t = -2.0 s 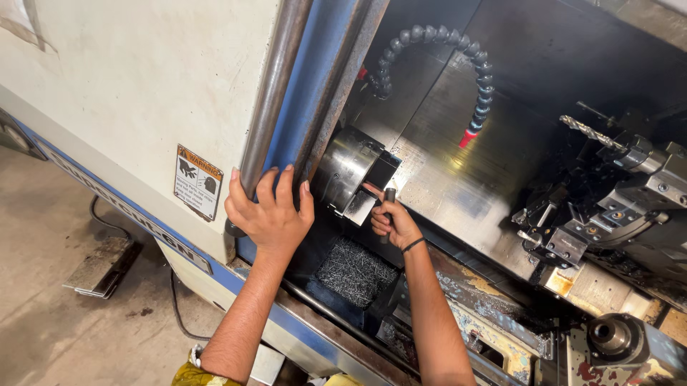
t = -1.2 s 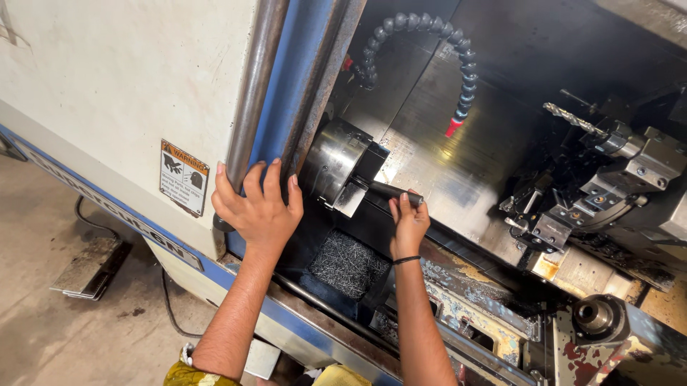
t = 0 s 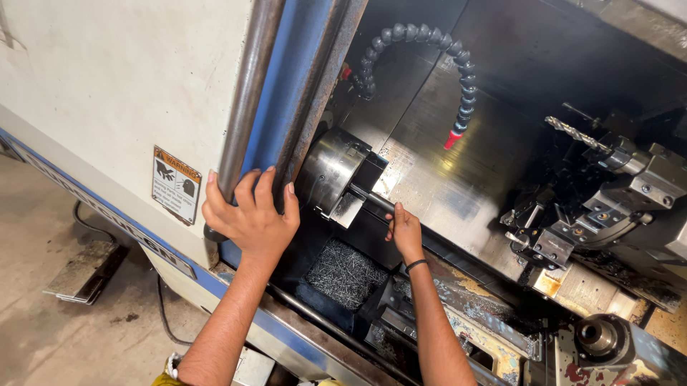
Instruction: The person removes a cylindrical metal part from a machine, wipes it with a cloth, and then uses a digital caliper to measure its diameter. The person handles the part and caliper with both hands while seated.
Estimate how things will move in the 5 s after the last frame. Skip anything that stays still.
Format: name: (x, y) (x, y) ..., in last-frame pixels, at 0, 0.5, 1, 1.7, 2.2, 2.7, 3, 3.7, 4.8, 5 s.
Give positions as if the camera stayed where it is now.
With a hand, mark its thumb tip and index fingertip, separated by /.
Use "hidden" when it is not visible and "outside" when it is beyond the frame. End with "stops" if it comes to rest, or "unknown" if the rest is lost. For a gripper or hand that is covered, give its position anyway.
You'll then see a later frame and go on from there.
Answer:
blue sliding machine door: (275, 96) (275, 96) (278, 110) (382, 158) (660, 209) outside outside stops
left hand: (285, 181)/(267, 169) (286, 179)/(264, 167) (304, 201)/(279, 182) (443, 325)/(439, 293) outside outside outside outside outside outside
right hand: (397, 206)/(386, 218) (388, 213)/(391, 203) (377, 204)/(388, 192) outside/(559, 377) outside outside outside outside outside outside

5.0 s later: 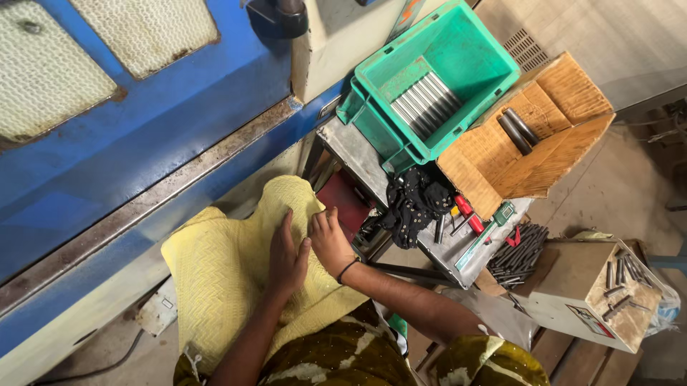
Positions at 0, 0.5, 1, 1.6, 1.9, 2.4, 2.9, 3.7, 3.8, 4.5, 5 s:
black dotted cloth: (414, 204) (413, 217) (425, 217) (389, 247) (388, 265) (294, 262) (192, 272) (189, 274) (204, 272) (117, 329) (202, 285)
left hand: (306, 238)/(287, 211) (306, 232)/(310, 204) (344, 241)/(360, 228) (373, 257)/(357, 231) (361, 264)/(364, 251) (301, 242)/(308, 227) (243, 234)/(246, 228) (241, 224)/(256, 220) (244, 223)/(258, 223) (225, 257)/(235, 274) (247, 227)/(257, 229)
right hand: (320, 235)/(320, 217) (410, 226)/(427, 185) (418, 209)/(431, 189) (392, 246)/(386, 219) (410, 241)/(416, 225) (340, 244)/(332, 228) (271, 255)/(272, 239) (274, 279)/(274, 281) (275, 281)/(278, 279) (279, 336)/(270, 323) (266, 285)/(265, 268)

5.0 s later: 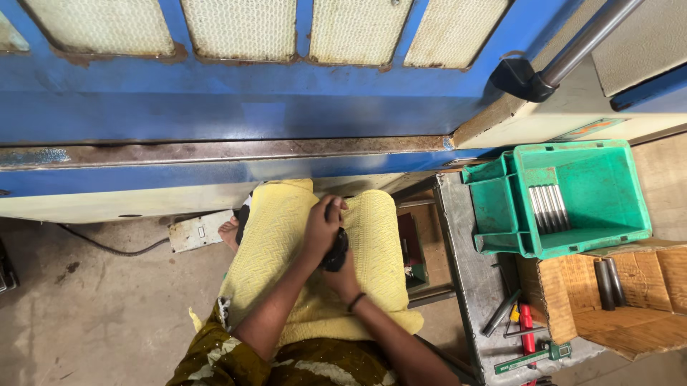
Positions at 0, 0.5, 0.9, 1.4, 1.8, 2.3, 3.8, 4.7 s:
black dotted cloth: (336, 244) (329, 264) (337, 231) (330, 238) (341, 229) (346, 218) (338, 239) (345, 244)
shiny machined metal cylinder: hidden hidden hidden hidden hidden hidden (349, 223) (364, 225)
left hand: (341, 197)/(345, 204) (347, 213)/(352, 226) (311, 200)/(340, 192) (328, 207)/(331, 220) (309, 197)/(333, 204) (337, 208)/(346, 210) (330, 214)/(335, 223) (331, 213)/(339, 222)
right hand: (318, 253)/(324, 238) (340, 297)/(331, 285) (332, 261)/(336, 251) (317, 265)/(332, 241) (347, 243)/(340, 236) (347, 241)/(352, 225) (345, 237)/(352, 219) (364, 230)/(360, 222)

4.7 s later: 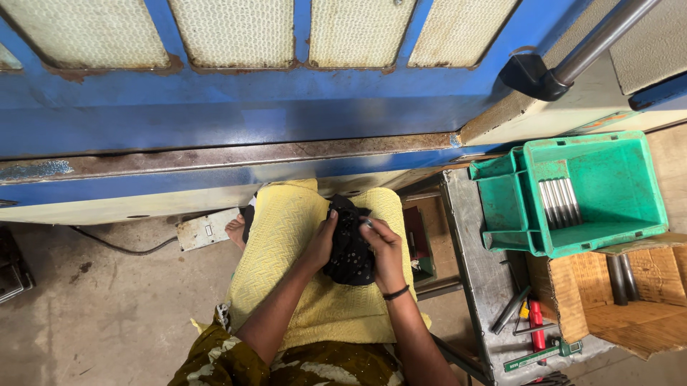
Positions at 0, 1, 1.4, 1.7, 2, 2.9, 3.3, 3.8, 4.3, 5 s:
black dotted cloth: (348, 244) (344, 252) (343, 246) (327, 245) (307, 242) (306, 262) (292, 246) (292, 246) (292, 246) (315, 264)
shiny machined metal cylinder: (366, 222) (388, 230) (400, 237) (381, 250) (366, 269) (353, 276) (364, 257) (357, 254) (311, 268) (297, 222)
left hand: (332, 212)/(341, 220) (345, 221)/(350, 230) (330, 210)/(347, 211) (326, 211)/(329, 210) (307, 206)/(313, 203) (273, 220)/(309, 213) (337, 247)/(344, 235) (320, 246)/(333, 237) (292, 241)/(314, 235) (272, 200)/(281, 202)
right hand: (366, 228)/(362, 220) (403, 223)/(394, 220) (383, 237)/(385, 222) (359, 254)/(363, 255) (347, 274)/(347, 270) (335, 282)/(340, 267) (361, 270)/(357, 248) (349, 263)/(356, 243) (331, 279)/(327, 269) (354, 227)/(349, 232)

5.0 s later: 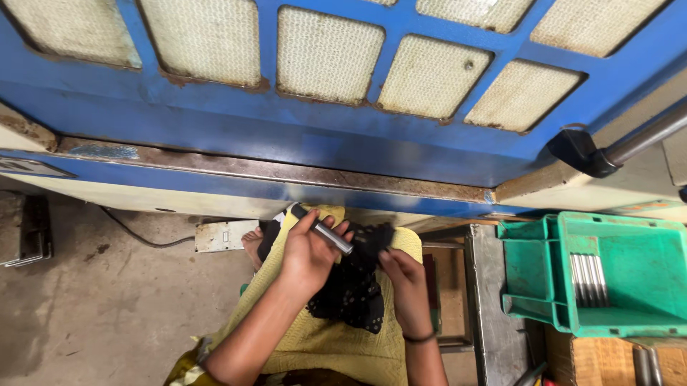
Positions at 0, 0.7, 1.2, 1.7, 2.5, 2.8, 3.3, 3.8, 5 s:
black dotted cloth: (352, 281) (369, 270) (369, 268) (374, 263) (359, 266) (355, 266) (362, 267) (362, 259) (355, 256)
shiny machined metal cylinder: (332, 236) (363, 256) (363, 246) (360, 264) (358, 249) (360, 250) (358, 245) (360, 244) (358, 234)
left hand: (313, 210)/(321, 214) (385, 278)/(377, 269) (377, 262)/(375, 260) (379, 254)/(382, 254) (350, 227)/(355, 234) (354, 228)/(360, 234) (356, 228)/(360, 234) (357, 227)/(361, 235) (363, 226)/(364, 232)
right hand: (385, 253)/(378, 257) (395, 273)/(397, 270) (395, 284)/(399, 279) (404, 278)/(406, 270) (339, 311)/(347, 307) (370, 284)/(370, 275) (406, 259)/(408, 255) (332, 300)/(343, 301) (327, 306)/(343, 300)

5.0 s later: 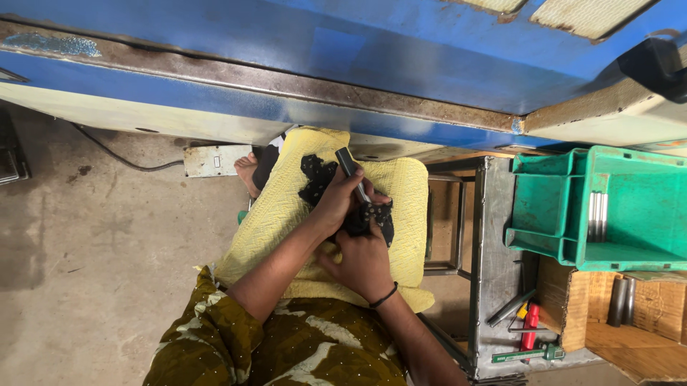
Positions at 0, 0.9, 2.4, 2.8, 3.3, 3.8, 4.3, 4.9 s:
black dotted cloth: (352, 206) (349, 204) (365, 203) (365, 202) (366, 208) (364, 208) (339, 193) (356, 213)
shiny machined metal cylinder: (353, 177) (371, 179) (360, 191) (357, 199) (367, 191) (365, 194) (381, 180) (379, 183)
left hand: (359, 169)/(360, 174) (381, 177)/(386, 174) (365, 154)/(363, 175) (367, 165)/(363, 181) (356, 158)/(363, 165) (355, 158)/(370, 174) (391, 220)/(378, 198) (361, 188)/(360, 169)
right hand: (319, 255)/(337, 248) (441, 240)/(406, 249) (339, 265)/(344, 246) (429, 266)/(374, 268) (344, 272)/(347, 253) (437, 276)/(374, 265) (478, 234)/(437, 235) (471, 240)/(428, 239)

